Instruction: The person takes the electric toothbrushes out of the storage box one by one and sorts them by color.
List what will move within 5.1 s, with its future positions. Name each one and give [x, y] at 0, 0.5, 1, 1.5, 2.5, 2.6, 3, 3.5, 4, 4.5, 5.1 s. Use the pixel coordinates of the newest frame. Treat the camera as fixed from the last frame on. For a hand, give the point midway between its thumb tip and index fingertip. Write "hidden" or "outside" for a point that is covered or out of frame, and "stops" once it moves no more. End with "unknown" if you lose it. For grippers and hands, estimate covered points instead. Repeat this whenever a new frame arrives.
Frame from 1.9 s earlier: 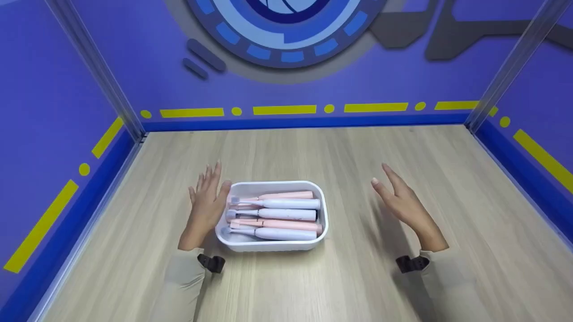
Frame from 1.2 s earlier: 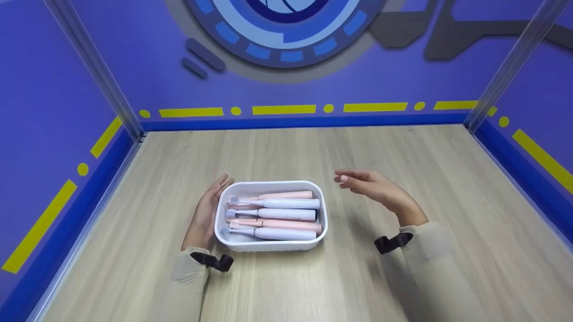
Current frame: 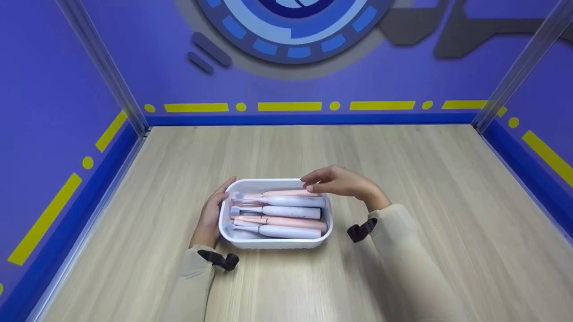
right hand: [308, 189] [298, 190] [297, 193] [295, 199] [299, 207] stops

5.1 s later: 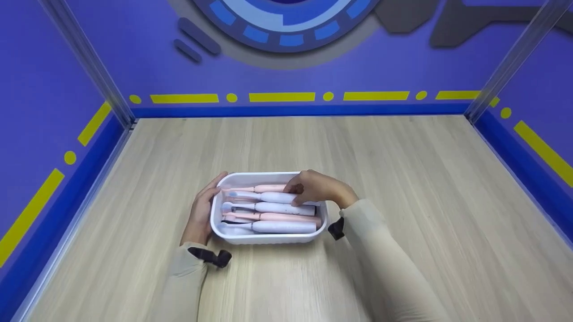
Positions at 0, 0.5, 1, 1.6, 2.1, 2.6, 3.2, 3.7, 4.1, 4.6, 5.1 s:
white electric toothbrush: [272, 197] [271, 198] [272, 198] [270, 194] [279, 178] [299, 164] [317, 162] [334, 160] [344, 162] [354, 158] [354, 155]
right hand: [293, 204] [294, 204] [296, 203] [294, 201] [301, 190] [316, 183] [329, 184] [341, 181] [347, 180] [355, 175] [353, 172]

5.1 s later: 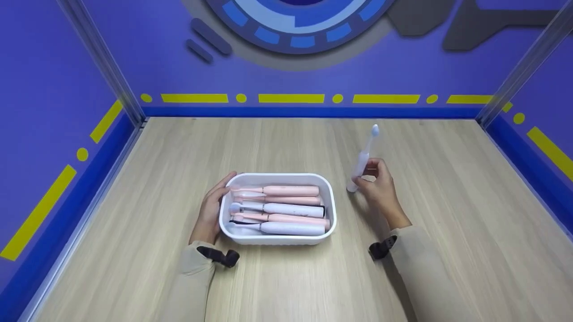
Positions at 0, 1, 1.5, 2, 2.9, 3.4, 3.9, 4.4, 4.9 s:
white electric toothbrush: [364, 158] [347, 152] [342, 152] stops
right hand: [362, 175] [348, 168] [344, 168] [343, 169] [344, 168] [349, 165] [352, 167] [352, 170] [337, 173]

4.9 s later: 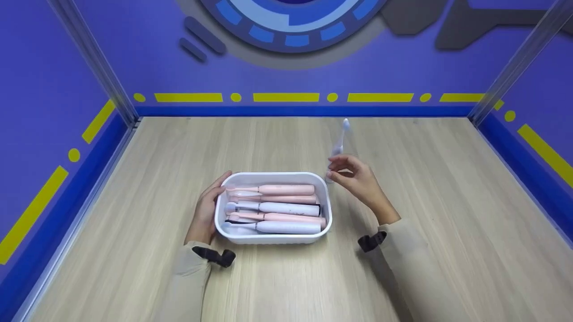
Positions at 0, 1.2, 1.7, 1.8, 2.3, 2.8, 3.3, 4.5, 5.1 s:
right hand: [332, 171] [300, 178] [291, 180] [289, 182] [285, 188] [284, 190] [287, 196] [291, 200] [294, 201]

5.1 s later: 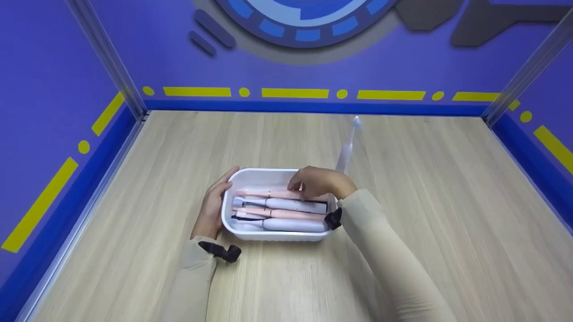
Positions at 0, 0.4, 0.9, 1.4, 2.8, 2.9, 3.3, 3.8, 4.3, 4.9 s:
pink electric toothbrush: [281, 194] [282, 195] [281, 192] [282, 189] [290, 173] [291, 172] [297, 166] [304, 160] [317, 154] [334, 150]
right hand: [302, 199] [302, 198] [300, 194] [300, 193] [306, 184] [306, 182] [311, 177] [318, 173] [328, 169] [342, 165]

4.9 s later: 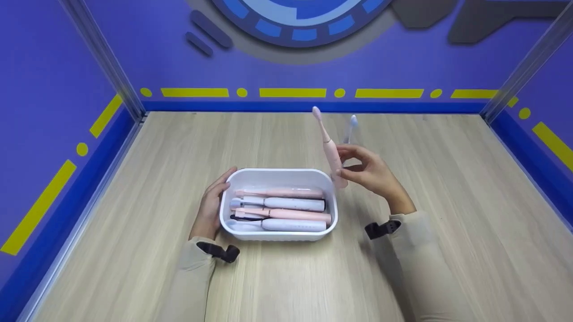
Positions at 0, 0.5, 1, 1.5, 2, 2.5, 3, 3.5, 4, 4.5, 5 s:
pink electric toothbrush: [331, 149] [344, 144] [360, 136] [373, 134] [378, 136] [375, 140] [372, 143] [370, 145] stops
right hand: [339, 165] [351, 160] [364, 154] [373, 150] [377, 150] [375, 153] [373, 156] [372, 158] stops

